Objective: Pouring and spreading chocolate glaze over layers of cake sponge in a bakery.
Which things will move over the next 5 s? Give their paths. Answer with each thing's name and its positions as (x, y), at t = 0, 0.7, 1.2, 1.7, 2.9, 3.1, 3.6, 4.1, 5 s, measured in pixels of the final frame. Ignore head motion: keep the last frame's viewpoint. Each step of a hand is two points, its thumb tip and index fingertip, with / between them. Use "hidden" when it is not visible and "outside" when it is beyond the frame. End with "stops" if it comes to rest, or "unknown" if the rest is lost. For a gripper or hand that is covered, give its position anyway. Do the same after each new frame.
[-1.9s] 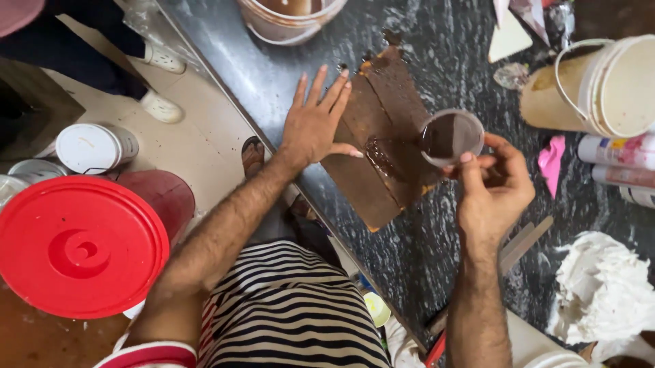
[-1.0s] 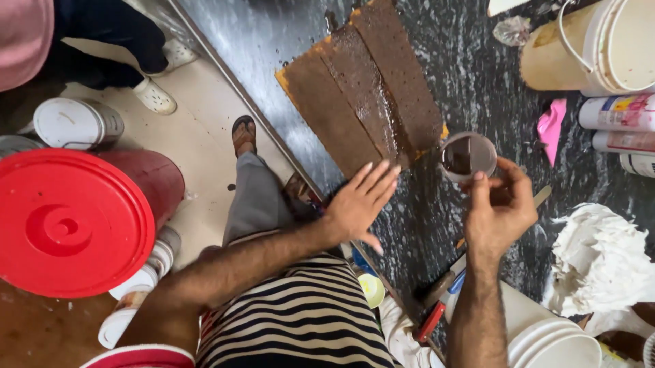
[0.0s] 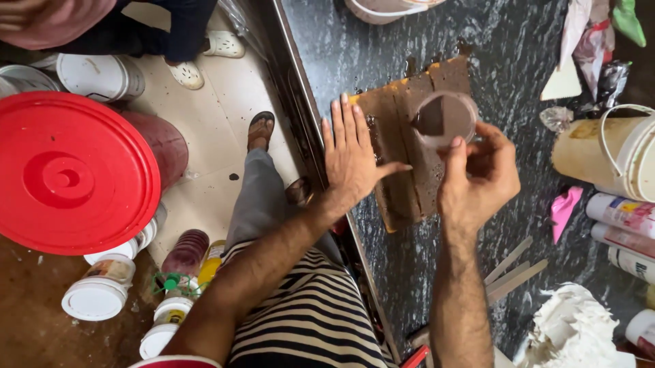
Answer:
small clear plastic cup: (446, 121) (475, 155) (445, 231) (491, 168) (539, 57) (565, 102) (518, 208) (514, 227) (431, 149)
stained white plastic bucket: (389, 8) (389, 8) (389, 8) (389, 8) (389, 8) (389, 8) (389, 8) (389, 8) outside
left hand: (409, 168)/(351, 105) (392, 203)/(389, 113) (387, 282)/(393, 213) (404, 267)/(415, 201) (430, 129)/(444, 45) (426, 137)/(453, 58) (376, 220)/(412, 161) (355, 222)/(395, 168) outside
right hand: (459, 137)/(475, 123) (488, 171)/(505, 167) (455, 250)/(469, 249) (503, 186)/(522, 182) (549, 75)/(562, 79) (568, 126)/(584, 133) (513, 228)/(524, 232) (499, 245)/(511, 250) (432, 168)/(438, 175)

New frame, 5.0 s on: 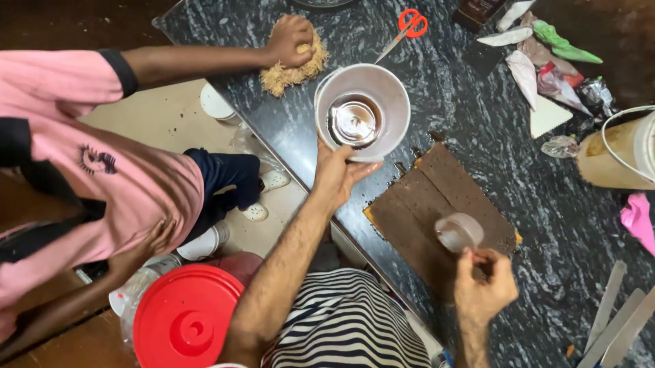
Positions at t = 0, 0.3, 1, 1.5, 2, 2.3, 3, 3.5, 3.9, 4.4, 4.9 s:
small clear plastic cup: (460, 233) (429, 220) (422, 238) (441, 253) hidden hidden hidden (564, 255) (542, 255) (514, 255) (506, 278)
stained white plastic bucket: (361, 112) (389, 108) (474, 168) (534, 205) (635, 231) (636, 209) (613, 184) (626, 205) (644, 227) (624, 231) (611, 228)
left hand: (353, 149)/(334, 123) (365, 158)/(338, 107) (399, 210)/(404, 158) (436, 224)/(468, 178) (533, 203)/(571, 186) (527, 185)/(551, 157) (495, 151)/(520, 131) (501, 168)/(530, 145) (526, 196)/(566, 178) (507, 192)/(534, 180) (494, 191)/(520, 165)
right hand: (470, 248)/(479, 253) (443, 235)/(452, 236) (438, 252)/(446, 243) (467, 257)/(469, 253) (543, 252)/(561, 237) (538, 231)/(545, 227) (547, 206)/(560, 199) (579, 265)/(594, 264) (571, 254)/(582, 255) (529, 266)/(540, 269) (543, 263)/(556, 263)

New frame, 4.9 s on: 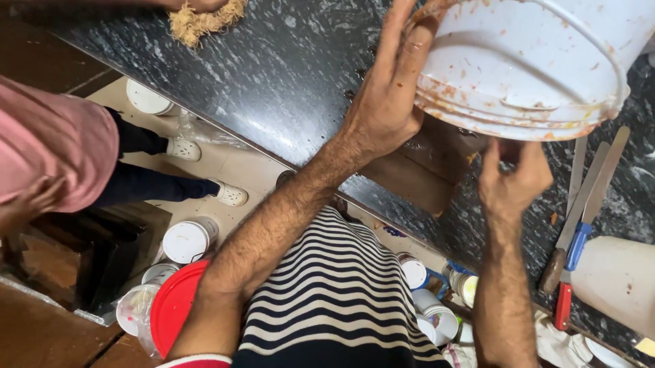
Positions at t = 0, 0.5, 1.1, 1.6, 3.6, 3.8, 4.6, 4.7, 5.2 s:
small clear plastic cup: (467, 166) (465, 190) (430, 175) (399, 161) hidden hidden (567, 160) (564, 148) (581, 127)
stained white plastic bucket: (532, 61) (491, 96) (440, 82) (440, 79) hidden (481, 155) (548, 77) (545, 68) (548, 55)
left hand: (425, 77)/(426, 26) (402, 102)/(393, 67) (404, 126)/(345, 61) (397, 122)/(349, 69) unknown
right hand: (497, 138)/(508, 134) (479, 192)/(490, 191) (394, 158)/(406, 150) (403, 170)/(414, 166) unknown

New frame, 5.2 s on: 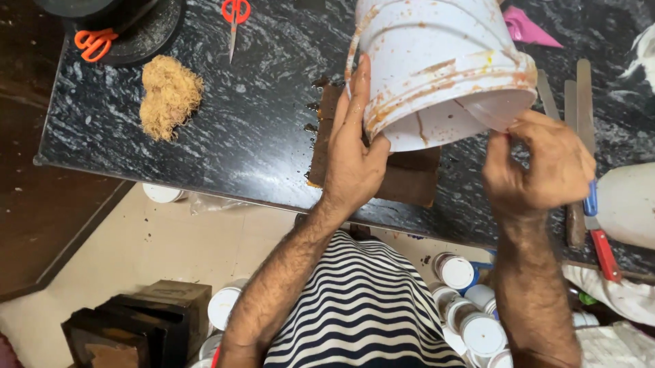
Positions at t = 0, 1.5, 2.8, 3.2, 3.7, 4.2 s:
stained white plastic bucket: (440, 63) (371, 90) (371, 76) (400, 82) (482, 118) (489, 119)
left hand: (375, 138)/(362, 64) (350, 145)/(318, 102) (366, 143)/(338, 93) (379, 141)/(361, 93) (425, 142)/(449, 130) (434, 153)/(460, 141)
right hand: (505, 123)/(511, 126) (379, 201)/(377, 195) (501, 313)/(481, 293) (423, 122)/(435, 121) (435, 138)/(445, 115) (458, 154)/(467, 136)

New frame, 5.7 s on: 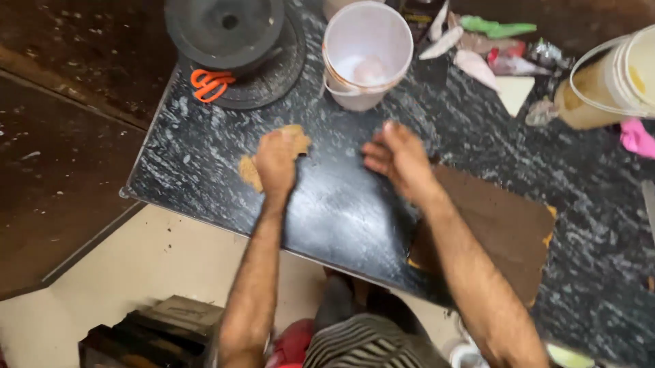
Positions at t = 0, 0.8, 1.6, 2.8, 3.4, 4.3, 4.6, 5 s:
tan fibrous scrubber: (273, 156) (312, 249) (322, 233) (309, 251) (281, 263) (275, 262) (280, 254) (285, 250)
long knife with brown wooden handle: outside outside outside (643, 307) stops
long knife with red handle: outside outside outside (508, 330) (366, 260) (352, 265) (402, 245) (366, 242)
left hand: (289, 141)/(284, 138) (353, 222)/(343, 200) (334, 224)/(317, 213) (309, 234)/(289, 212) (296, 244)/(288, 219) (279, 240)/(276, 220) (277, 233)/(275, 213) (277, 231)/(275, 213)
right hand: (389, 123)/(381, 124) (363, 311)/(346, 266) outside/(652, 347) outside/(512, 363) (356, 321)/(370, 296) (345, 329)/(355, 306) (379, 295)/(395, 283) (356, 312)/(370, 290)

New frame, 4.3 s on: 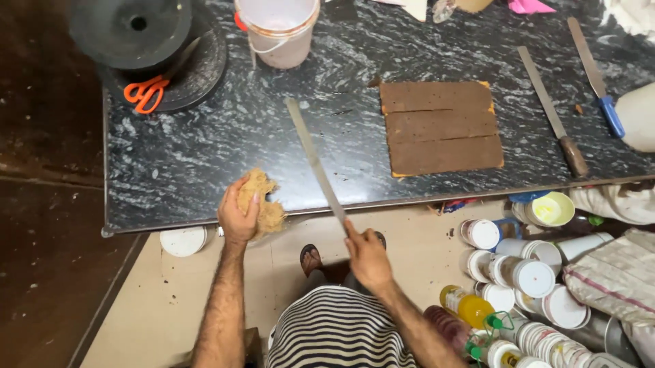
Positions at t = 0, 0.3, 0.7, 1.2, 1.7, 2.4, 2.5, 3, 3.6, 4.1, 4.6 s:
long knife with red handle: (330, 194) (359, 159) (328, 174) (479, 164) (414, 192) (364, 177) (407, 185) (512, 156) (329, 190) (402, 186) (510, 133)
left hand: (256, 195)/(245, 179) (251, 192)/(242, 176) (250, 190)/(241, 177) (244, 186)/(233, 181) (243, 188)/(230, 183) (251, 186)/(236, 176) (251, 184)/(238, 174) (245, 184)/(232, 183) (253, 191)/(235, 181) (258, 184)/(243, 173) (284, 183)/(265, 169)
right hand: (347, 242)/(346, 220) (361, 201)/(369, 185) (350, 226)/(353, 204) (490, 209)/(496, 191) (424, 229)/(424, 226) (386, 228)/(384, 206) (421, 224)/(425, 198) (528, 198)/(519, 196) (360, 233)/(356, 234) (423, 233)/(425, 207) (523, 176)/(528, 161)

